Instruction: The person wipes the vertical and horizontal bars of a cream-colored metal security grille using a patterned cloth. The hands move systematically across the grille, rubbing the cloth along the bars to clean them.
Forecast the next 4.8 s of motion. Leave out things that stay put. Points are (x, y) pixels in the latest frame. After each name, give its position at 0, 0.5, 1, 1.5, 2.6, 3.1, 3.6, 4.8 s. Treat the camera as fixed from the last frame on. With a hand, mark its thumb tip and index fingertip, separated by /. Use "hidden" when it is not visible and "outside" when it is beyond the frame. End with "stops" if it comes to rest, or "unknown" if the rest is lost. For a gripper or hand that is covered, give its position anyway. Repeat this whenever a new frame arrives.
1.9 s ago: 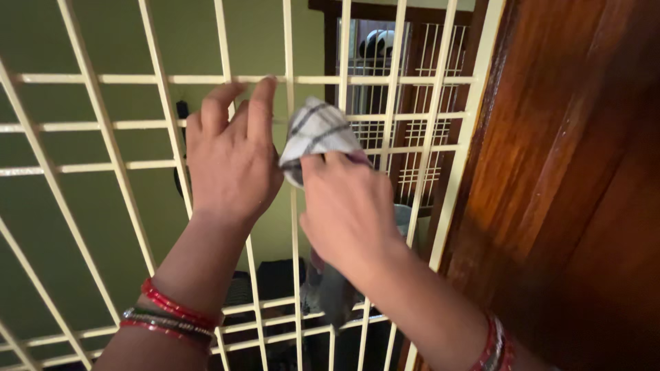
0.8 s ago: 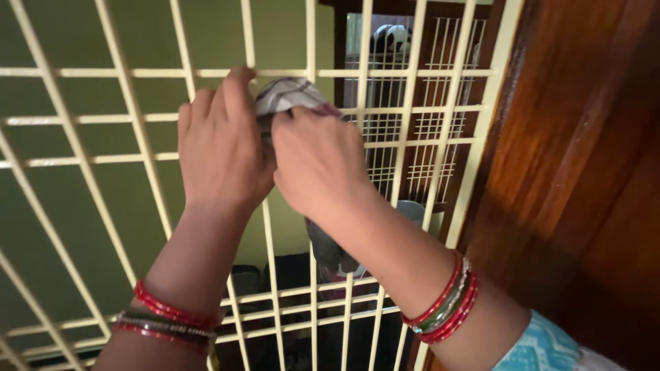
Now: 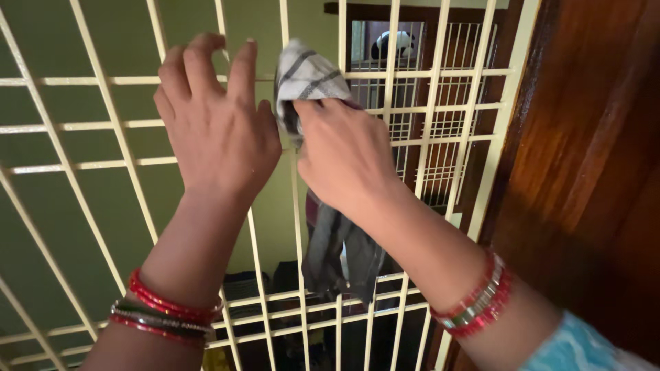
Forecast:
grey, white and maroon checked cloth: (311, 88) (314, 111) (302, 111) (300, 97) (301, 116) (300, 126) (280, 131) (268, 72)
left hand: (253, 109)/(246, 50) (258, 105)/(264, 69) (259, 100)/(264, 60) (250, 85)/(269, 41) (252, 110)/(269, 19) (230, 95)/(276, 33) (242, 93)/(229, 36) (215, 64)/(218, 48)
right hand: (314, 143)/(303, 100) (311, 182)/(312, 148) (316, 172)/(313, 145) (304, 165)/(299, 126) (301, 179)/(294, 142) (308, 181)/(301, 153) (296, 183)/(287, 164) (270, 135)/(267, 109)

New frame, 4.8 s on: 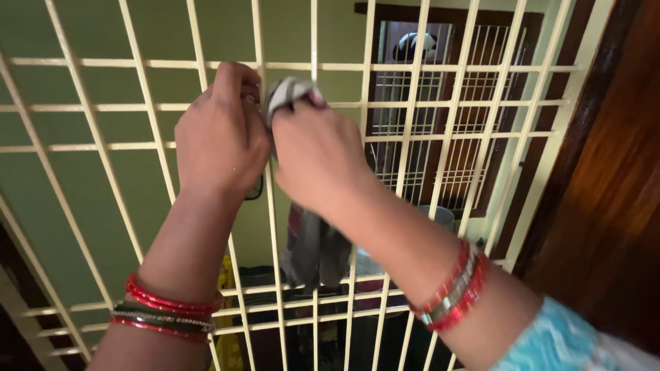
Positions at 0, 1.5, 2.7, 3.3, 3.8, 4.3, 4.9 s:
grey, white and maroon checked cloth: (293, 98) (284, 120) (266, 174) (214, 58) (178, 42) (216, 103) (206, 80)
left hand: (245, 94)/(248, 80) (242, 123)/(242, 69) (234, 91)/(237, 100) (269, 102)/(247, 46) (232, 95)/(212, 43) (262, 146)/(253, 96) (251, 123)/(239, 73)
right hand: (292, 156)/(291, 132) (292, 166)/(284, 160) (258, 175)/(260, 158) (268, 101)/(255, 11) (283, 101)/(246, 38) (281, 89)/(250, 34) (293, 107)/(272, 58)

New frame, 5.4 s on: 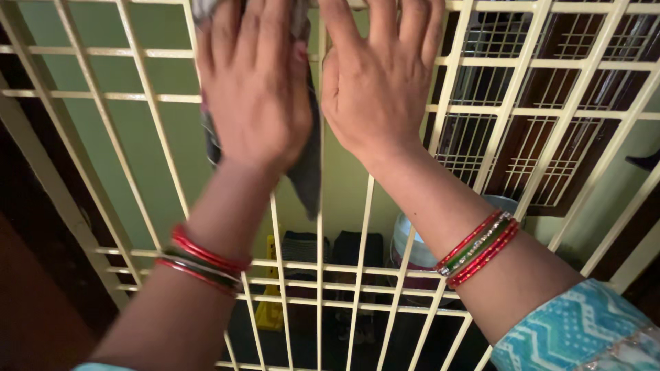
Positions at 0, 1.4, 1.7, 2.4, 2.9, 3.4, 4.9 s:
grey, white and maroon checked cloth: (258, 21) (252, 32) (222, 38) (237, 43) (256, 51) (224, 58) (222, 63)
left hand: (295, 56)/outside (282, 63)/outside (258, 53)/outside (272, 64)/(200, 8) (273, 91)/(227, 29) (245, 67)/(163, 11) (243, 56)/(154, 8)
right hand: (347, 48)/outside (351, 50)/outside (350, 47)/outside (294, 33)/outside (300, 27)/outside (306, 40)/outside (316, 49)/outside

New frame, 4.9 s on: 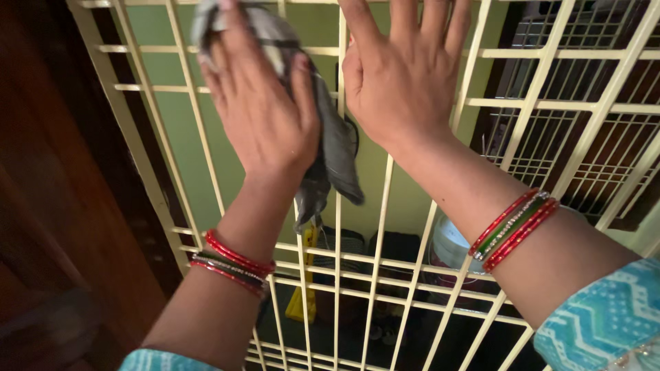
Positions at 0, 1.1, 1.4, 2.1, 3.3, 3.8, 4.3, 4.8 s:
grey, white and maroon checked cloth: (280, 62) (315, 77) (283, 72) (289, 94) (266, 97) (280, 77) (291, 60) (305, 69)
left hand: (299, 55)/(226, 14) (338, 89)/(277, 36) (300, 53)/(218, 23) (268, 56)/(180, 30) (226, 49)/(146, 32) (284, 71)/(232, 28) (290, 69)/(255, 7) (309, 81)/(278, 26)
right hand: (369, 46)/outside (369, 43)/outside (365, 46)/outside (334, 67)/(310, 20) (313, 51)/(347, 43) (310, 60)/(335, 45) (318, 60)/(338, 47) (328, 58)/(345, 38)

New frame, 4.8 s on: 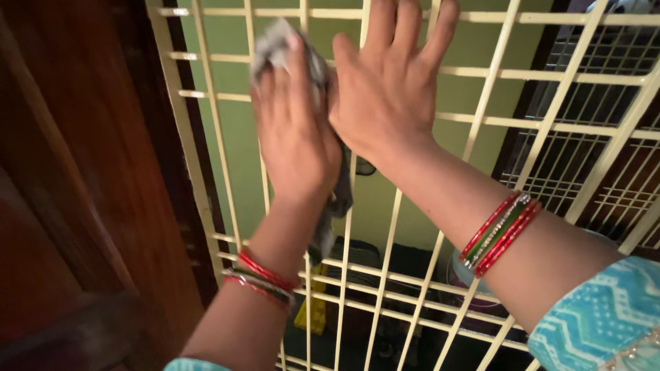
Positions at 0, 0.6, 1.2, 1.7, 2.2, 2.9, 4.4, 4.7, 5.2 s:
grey, white and maroon checked cloth: (312, 82) (305, 98) (311, 105) (297, 91) (337, 100) (305, 142) (359, 120) (328, 145) (346, 103)
left hand: (317, 94)/(286, 42) (301, 104)/(278, 52) (304, 103)/(298, 56) (266, 45)/(258, 18) (300, 42)/outside (299, 92)/(228, 10) (324, 98)/(277, 24) (315, 66)/(270, 5) (293, 73)/(262, 16)
right hand: (336, 72)/(354, 52) (334, 50)/(358, 54) (332, 51)/(360, 55) (298, 95)/(310, 46) (378, 25)/outside (319, 97)/(290, 68) (381, 11)/(380, 3) (402, 42)/outside (378, 58)/outside

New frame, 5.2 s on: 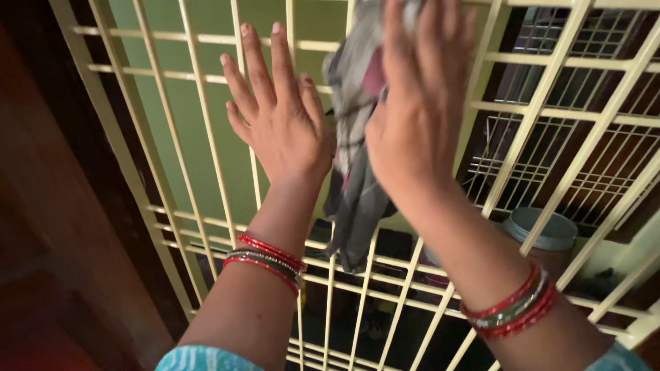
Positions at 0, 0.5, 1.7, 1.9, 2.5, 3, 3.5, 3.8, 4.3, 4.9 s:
grey, white and maroon checked cloth: (357, 118) (339, 128) (349, 152) (350, 156) (353, 161) (350, 156) (352, 132) (353, 89) (344, 122) (354, 115)
left hand: (305, 86)/(278, 33) (305, 96)/(292, 58) unknown
right hand: (386, 78)/(383, 14) (347, 105)/(382, 27) (352, 84)/(350, 36) (345, 83)/(339, 28) (334, 93)/(327, 57) (336, 110)/(332, 87) (361, 74)/(371, 44) (367, 50)/outside (351, 103)/(325, 49) (363, 58)/(349, 10)

